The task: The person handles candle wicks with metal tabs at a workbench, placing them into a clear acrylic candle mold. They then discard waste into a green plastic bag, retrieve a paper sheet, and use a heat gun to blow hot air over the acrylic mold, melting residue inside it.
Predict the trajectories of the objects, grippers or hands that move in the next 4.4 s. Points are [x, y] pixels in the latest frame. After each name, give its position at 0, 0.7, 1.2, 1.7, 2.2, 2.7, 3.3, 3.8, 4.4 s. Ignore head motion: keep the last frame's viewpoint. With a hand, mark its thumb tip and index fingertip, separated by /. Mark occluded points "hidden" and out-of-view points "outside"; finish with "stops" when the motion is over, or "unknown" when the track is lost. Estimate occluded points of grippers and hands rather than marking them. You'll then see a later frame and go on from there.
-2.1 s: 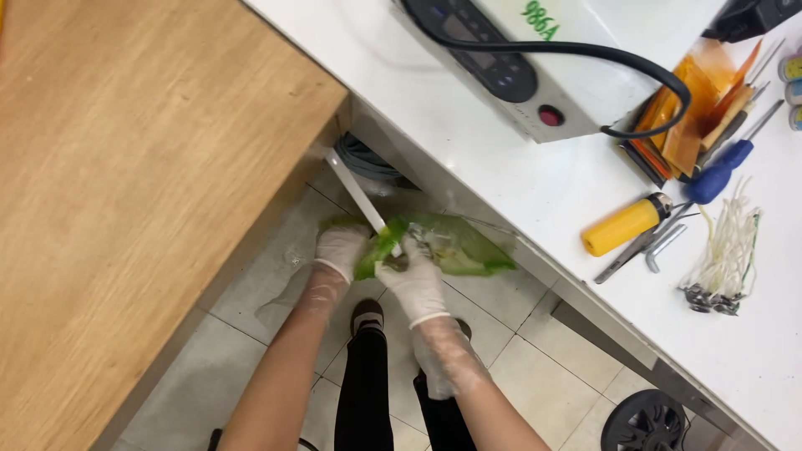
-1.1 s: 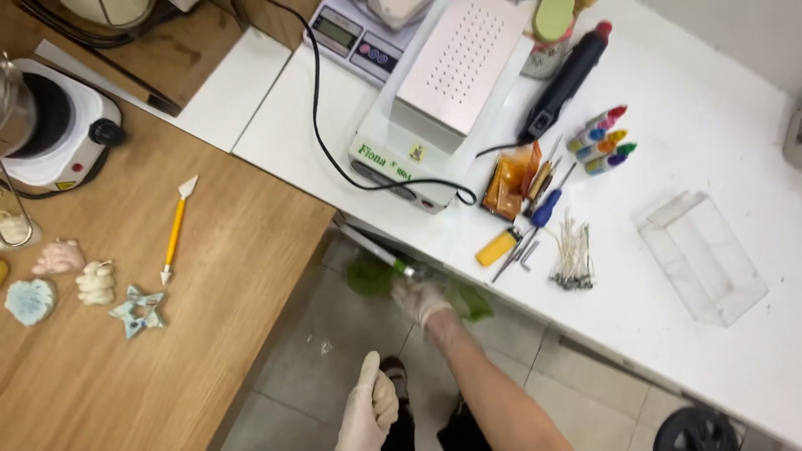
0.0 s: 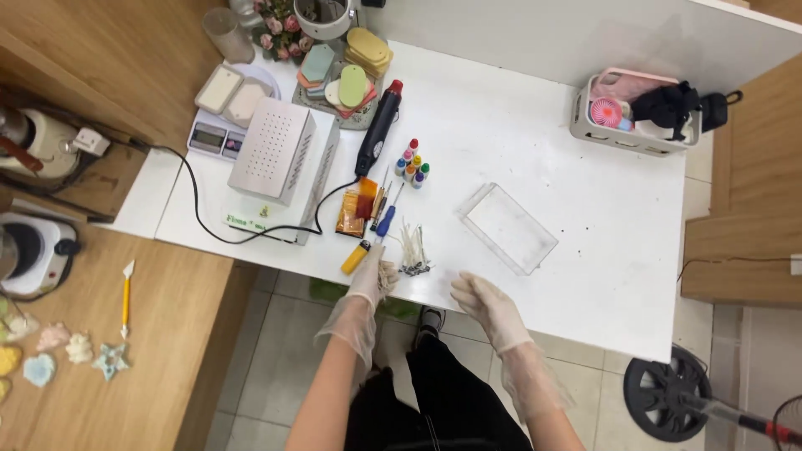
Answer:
left hand: [376, 244]/[388, 263] [391, 228]/[391, 254] [400, 223]/[394, 249] [431, 226]/[407, 234] [499, 229]/[439, 269] [155, 293]/[187, 210] outside outside [116, 345]/[115, 348]
right hand: [478, 281]/[463, 277] [463, 243]/[448, 245] [463, 242]/[451, 244] [497, 245]/[508, 216] [503, 236]/[506, 237] [498, 243]/[500, 229] [150, 295]/[146, 267] outside [48, 376]/[60, 357]

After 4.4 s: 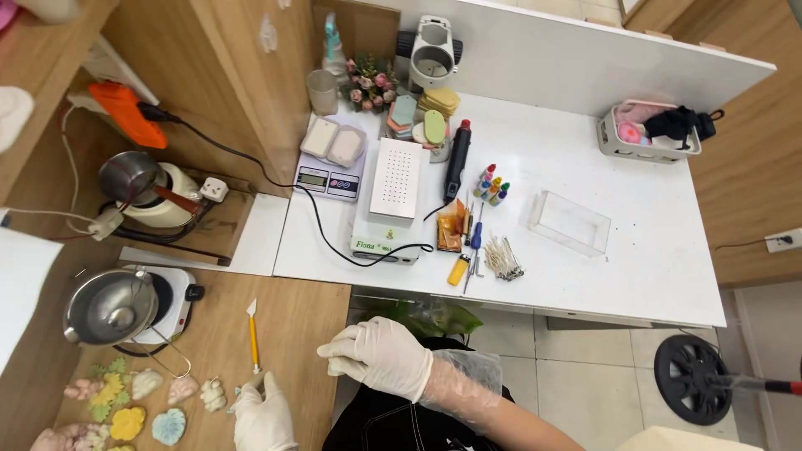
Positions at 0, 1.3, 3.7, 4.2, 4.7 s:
left hand: [270, 376]/[263, 381] [429, 404]/[416, 412] outside outside outside
right hand: [331, 370]/[326, 355] [539, 313]/[530, 306] unknown

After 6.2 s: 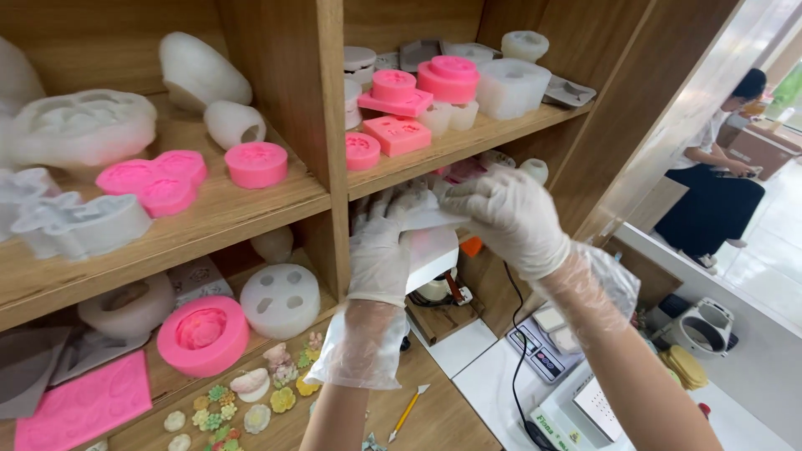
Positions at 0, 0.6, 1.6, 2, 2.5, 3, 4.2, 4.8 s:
white paper sheet: [426, 219] [603, 290] outside outside outside outside outside outside
black heat gun with red tip: hidden outside outside outside outside outside outside [689, 448]
left hand: [416, 234]/[413, 199] [526, 340]/[522, 290] outside outside [317, 417]/[315, 422] [441, 373]/[440, 370] outside outside
right hand: [462, 216]/[445, 209] [678, 296]/[674, 300] outside outside outside outside outside outside

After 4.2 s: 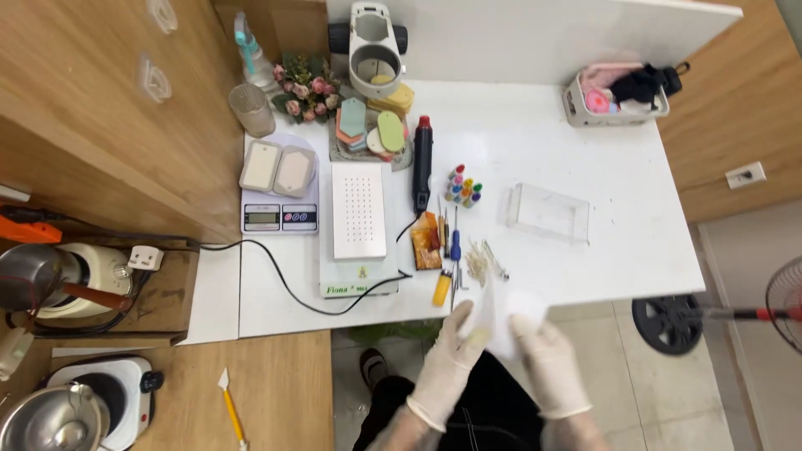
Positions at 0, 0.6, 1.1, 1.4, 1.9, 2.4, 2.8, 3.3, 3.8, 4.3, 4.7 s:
white paper sheet: [504, 317] [471, 368] [528, 387] [550, 383] [494, 449] outside outside [494, 436] [530, 430] [547, 442] [587, 382]
black heat gun with red tip: [422, 163] [439, 159] [423, 154] [481, 187] [384, 190] [247, 250] [244, 263] [256, 314] [351, 355] [404, 299] [659, 97]
left hand: [484, 337]/[459, 302] [464, 342]/[469, 340] [509, 374]/[529, 341] [510, 367]/[533, 348] [459, 441]/[457, 416] outside outside outside/[468, 446] outside/[520, 445] outside/[520, 441] [579, 402]/[576, 395]
right hand: [525, 320]/[515, 314] [461, 184]/[437, 181] [434, 185]/[421, 188] [497, 207]/[475, 191] [394, 181]/[361, 147] [205, 253]/[202, 226] [196, 281]/[197, 254] [214, 317]/[219, 286] [346, 415]/[325, 384] [396, 326]/[377, 293] [689, 103]/[690, 68]

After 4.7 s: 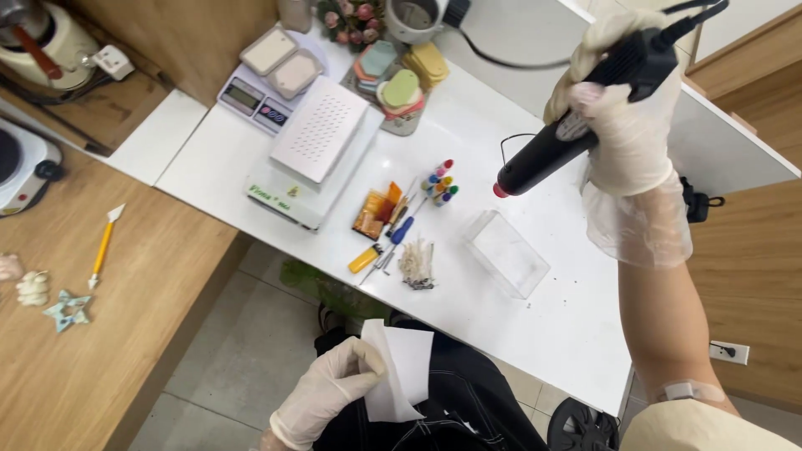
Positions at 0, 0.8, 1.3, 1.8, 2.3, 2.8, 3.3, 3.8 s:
clear acrylic mold: [506, 254] [506, 254] [504, 251] [509, 230] [516, 232] [517, 230] [505, 229] [502, 223]
white paper sheet: [397, 368] [516, 356] [504, 321] [484, 290] [495, 289] [497, 284] [492, 279] [492, 274]
black heat gun with red tip: [583, 115] [581, 195] [607, 219] [609, 208] [593, 208] [583, 210] [583, 204] [573, 203]
left hand: [378, 381]/[379, 373] [531, 302]/[508, 325] [503, 285]/[495, 289] [497, 254]/[478, 259] [500, 259]/[482, 264] [500, 256]/[492, 273] [485, 251]/[493, 265] [484, 249]/[491, 260]
right hand: [572, 96]/[591, 63] [567, 217]/[565, 191] [598, 230]/[595, 207] [600, 212]/[602, 198] [591, 201]/[591, 195] [583, 199]/[581, 196] [588, 192]/[586, 190] [580, 187]/[576, 189]

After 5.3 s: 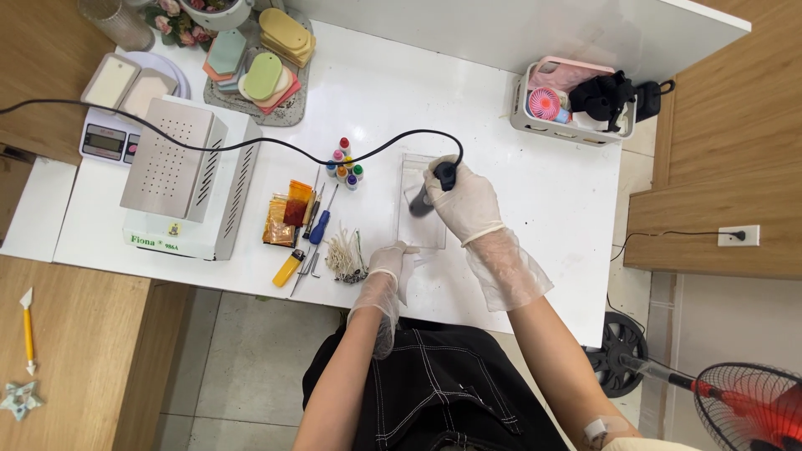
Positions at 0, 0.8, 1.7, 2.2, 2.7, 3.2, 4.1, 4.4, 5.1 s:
white paper sheet: [411, 266] [418, 264] [417, 264] [420, 260] [425, 260] [426, 263] [432, 264] stops
black heat gun with red tip: [434, 188] [422, 182] [413, 184] [412, 191] [424, 187] [432, 184] [434, 174] stops
right hand: [426, 178]/[434, 174] [421, 173]/[427, 162] [412, 183]/[416, 168] [413, 194]/[414, 173] [421, 188]/[423, 168] [428, 177]/[431, 162] stops

